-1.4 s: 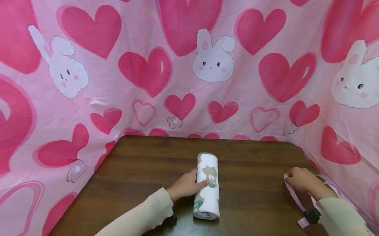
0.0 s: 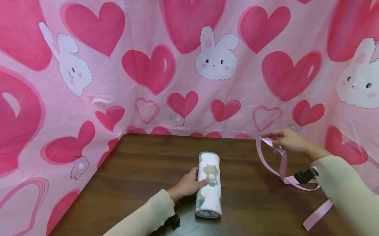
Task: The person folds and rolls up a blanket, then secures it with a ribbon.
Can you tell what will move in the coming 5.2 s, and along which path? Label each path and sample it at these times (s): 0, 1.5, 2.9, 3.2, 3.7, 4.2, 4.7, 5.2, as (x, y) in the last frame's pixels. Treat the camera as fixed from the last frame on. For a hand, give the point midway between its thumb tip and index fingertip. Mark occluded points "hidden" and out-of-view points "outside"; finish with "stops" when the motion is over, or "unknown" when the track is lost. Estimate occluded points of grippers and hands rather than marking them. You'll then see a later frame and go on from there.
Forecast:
pink satin ribbon: (283, 165) (245, 159) (243, 112) (236, 115) (231, 120) (224, 124) (221, 129) (219, 134)
left hand: (204, 177) (207, 142) (180, 112) (171, 114) (157, 116) (147, 117) (139, 120) (134, 125)
right hand: (269, 142) (217, 123) (261, 109) (264, 110) (276, 116) (289, 120) (298, 126) (299, 135)

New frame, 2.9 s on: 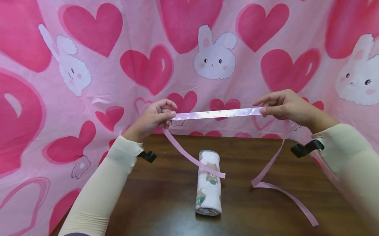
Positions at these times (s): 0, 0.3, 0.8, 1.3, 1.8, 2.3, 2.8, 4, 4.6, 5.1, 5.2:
pink satin ribbon: (240, 112) (233, 115) (227, 120) (221, 125) (218, 129) (216, 135) (213, 152) (210, 169) stops
left hand: (175, 113) (167, 115) (153, 117) (143, 118) (136, 121) (131, 126) (132, 144) (134, 162) (138, 167) stops
right hand: (258, 109) (262, 111) (274, 116) (288, 120) (297, 126) (299, 135) (292, 150) (285, 172) (284, 176) (284, 179) (284, 179)

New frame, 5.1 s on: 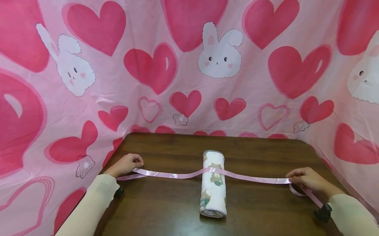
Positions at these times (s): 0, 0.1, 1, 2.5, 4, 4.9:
pink satin ribbon: (213, 170) (213, 170) (213, 170) (214, 170) (205, 170) (201, 175)
left hand: (141, 167) (141, 166) (152, 166) (199, 176) (203, 175) (195, 177)
right hand: (291, 182) (291, 182) (293, 171) (240, 172) (211, 164) (210, 164)

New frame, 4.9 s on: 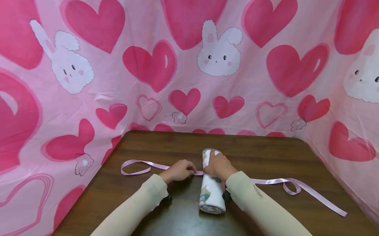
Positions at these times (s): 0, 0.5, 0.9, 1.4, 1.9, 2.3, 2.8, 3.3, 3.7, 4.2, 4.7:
pink satin ribbon: (200, 173) (200, 173) (198, 172) (200, 172) (201, 172) (203, 170) (210, 166) stops
left hand: (194, 175) (194, 176) (209, 192) (207, 188) (196, 174) (191, 175) (208, 174) (212, 180) (212, 181) (211, 178) (212, 177)
right hand: (209, 161) (209, 162) (208, 161) (210, 161) (210, 159) (213, 159) (215, 157) (224, 173) (222, 174) (219, 173) (215, 173)

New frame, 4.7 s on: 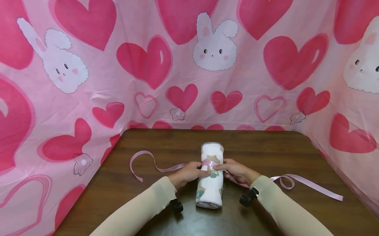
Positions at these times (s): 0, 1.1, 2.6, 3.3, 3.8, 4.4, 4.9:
rolled white bear-print blanket: (211, 176) (209, 174) (202, 170) (198, 162) (204, 150) (205, 169) (207, 176)
pink satin ribbon: (210, 163) (210, 163) (210, 161) (209, 156) (214, 156) (222, 162) (222, 168)
left hand: (210, 173) (209, 165) (202, 160) (197, 150) (202, 148) (203, 167) (203, 177)
right hand: (214, 169) (213, 166) (235, 171) (251, 165) (254, 150) (260, 140) (268, 133)

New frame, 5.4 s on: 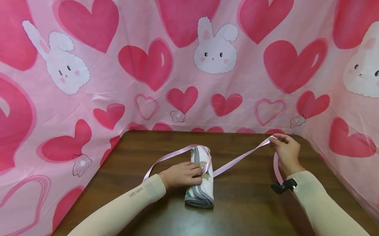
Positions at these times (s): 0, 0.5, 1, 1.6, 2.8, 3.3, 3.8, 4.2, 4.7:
pink satin ribbon: (219, 171) (223, 172) (223, 174) (224, 171) (224, 169) (224, 177) stops
left hand: (199, 180) (202, 183) (209, 168) (211, 158) (198, 114) (202, 144) (217, 156) (225, 152) (235, 134)
right hand: (273, 136) (278, 134) (281, 137) (280, 126) (272, 97) (266, 118) (262, 143) (264, 137) (265, 131)

